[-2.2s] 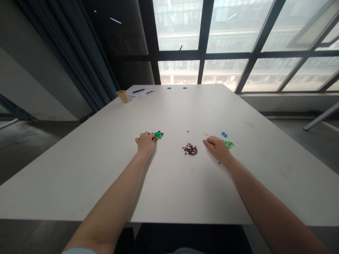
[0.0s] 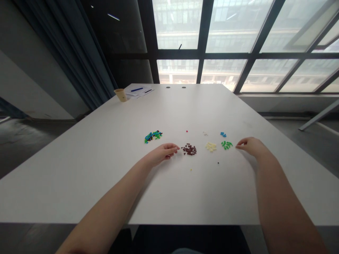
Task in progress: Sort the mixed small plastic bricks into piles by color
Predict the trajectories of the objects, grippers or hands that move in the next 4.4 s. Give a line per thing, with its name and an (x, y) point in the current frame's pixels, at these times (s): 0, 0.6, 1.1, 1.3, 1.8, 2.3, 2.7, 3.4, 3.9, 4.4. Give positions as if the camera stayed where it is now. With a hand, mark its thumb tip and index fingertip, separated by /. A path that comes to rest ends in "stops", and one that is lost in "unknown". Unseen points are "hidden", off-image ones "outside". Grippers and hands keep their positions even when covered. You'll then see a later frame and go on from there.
left hand: (178, 150)/(179, 150) (162, 135)/(161, 135) (151, 137)/(152, 136) (149, 138)/(150, 137) (151, 138)/(151, 138) (150, 137)/(151, 138) (150, 137)/(151, 138) (151, 139)/(153, 139) (161, 137)/(162, 137) (181, 157)/(182, 149)
right hand: (236, 147)/(238, 148) (236, 140)/(236, 142) (237, 147)/(238, 147) (236, 148)/(236, 148) (234, 149)/(232, 148) (233, 149)/(231, 148) (233, 150)/(231, 148) (231, 143)/(230, 143) (229, 143)/(228, 143) (225, 141)/(224, 141)

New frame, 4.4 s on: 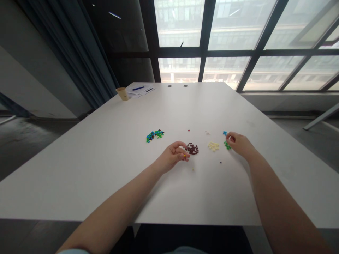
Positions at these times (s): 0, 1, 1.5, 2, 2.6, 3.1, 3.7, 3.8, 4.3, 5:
tiny yellow brick: (184, 155) (196, 164) (195, 169) stops
long green brick: hidden hidden hidden (159, 137) (157, 139) (160, 138) (174, 142) (177, 142) (183, 144) (191, 152)
left hand: (184, 156)/(186, 149) (185, 147)/(183, 144) (178, 141)/(177, 140) (156, 137)/(161, 136) (160, 140)/(161, 138) (161, 137)/(161, 138) (177, 143)/(177, 143) (179, 143)/(180, 141) (181, 147)/(181, 146) (187, 154)/(187, 154)
right hand: (228, 140)/(227, 141) (197, 162)/(195, 165) (198, 162)/(196, 165) (205, 151)/(202, 153) (205, 152)/(202, 154) (205, 152)/(202, 154) (204, 152)/(202, 153) (203, 152)/(201, 153) (203, 152)/(201, 154) (193, 155)/(190, 152)

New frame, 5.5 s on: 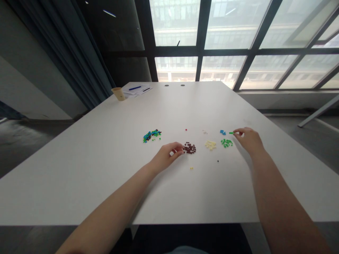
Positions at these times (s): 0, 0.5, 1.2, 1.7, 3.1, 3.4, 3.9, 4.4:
long green brick: (231, 133) (231, 142) hidden hidden hidden hidden hidden hidden
small green brick: hidden hidden hidden (173, 141) (186, 154) (210, 133) (234, 144) (234, 144)
left hand: (183, 152)/(184, 149) (168, 140)/(169, 138) (159, 140)/(161, 138) (173, 141)/(174, 139) (185, 156)/(187, 149) (185, 152)/(186, 147) (175, 143)/(176, 141) (150, 134)/(154, 134)
right hand: (234, 133)/(233, 132) (234, 144)/(233, 143) (236, 139)/(229, 137) (222, 135)/(216, 134) (187, 157)/(181, 154) (211, 135)/(209, 133) (237, 143)/(235, 141) (240, 141)/(236, 139)

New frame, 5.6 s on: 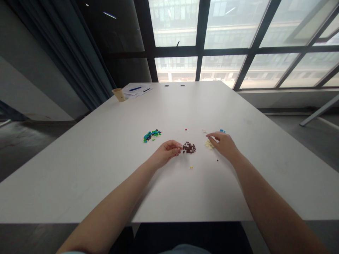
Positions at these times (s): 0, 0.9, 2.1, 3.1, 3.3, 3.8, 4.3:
small cream brick: (180, 149) (184, 153) (214, 146) hidden hidden hidden hidden
tiny green brick: (153, 140) (153, 140) (153, 140) (153, 140) (153, 141) (164, 145) (182, 153)
left hand: (180, 151)/(178, 149) (185, 152)/(183, 154) (179, 145)/(180, 144) (151, 138)/(154, 137) (153, 140)/(155, 140) (165, 138)/(166, 138) (183, 155)/(180, 152)
right hand: (210, 138)/(206, 137) (201, 142)/(197, 141) (214, 144)/(214, 144) (220, 142)/(218, 143) (218, 140)/(218, 142) (215, 139)/(215, 142) (208, 140)/(207, 142)

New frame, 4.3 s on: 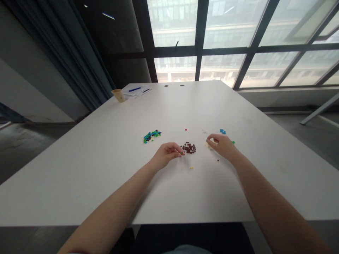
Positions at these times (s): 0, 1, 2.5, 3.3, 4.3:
tiny green brick: (183, 155) (215, 134) (231, 142) hidden hidden
left hand: (183, 156)/(180, 153) (183, 149)/(185, 149) (151, 141)/(153, 142) (183, 152)/(183, 148) (183, 156)/(183, 153)
right hand: (208, 140)/(208, 142) (216, 134)/(214, 134) (229, 142)/(231, 143) (193, 150)/(189, 151) (188, 155)/(185, 156)

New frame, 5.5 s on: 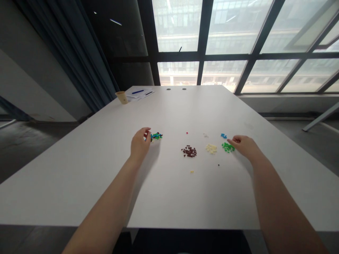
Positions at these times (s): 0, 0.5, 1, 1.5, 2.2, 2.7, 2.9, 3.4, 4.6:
small cream brick: hidden hidden (176, 144) (187, 155) (189, 157) (208, 147) (207, 151) hidden hidden
left hand: (150, 133)/(152, 131) (153, 141)/(154, 142) (177, 145)/(177, 145) (188, 156)/(189, 158) (188, 156)/(191, 159) (183, 149)/(185, 153) (179, 146)/(181, 150) (159, 132)/(161, 135) (167, 140)/(168, 140)
right hand: (227, 140)/(235, 147) (225, 139)/(234, 146) (214, 143)/(222, 148) (209, 145)/(216, 151) (194, 156)/(190, 152) (208, 147)/(207, 147) (208, 151)/(206, 151) (212, 142)/(210, 143) (210, 143)/(209, 145)

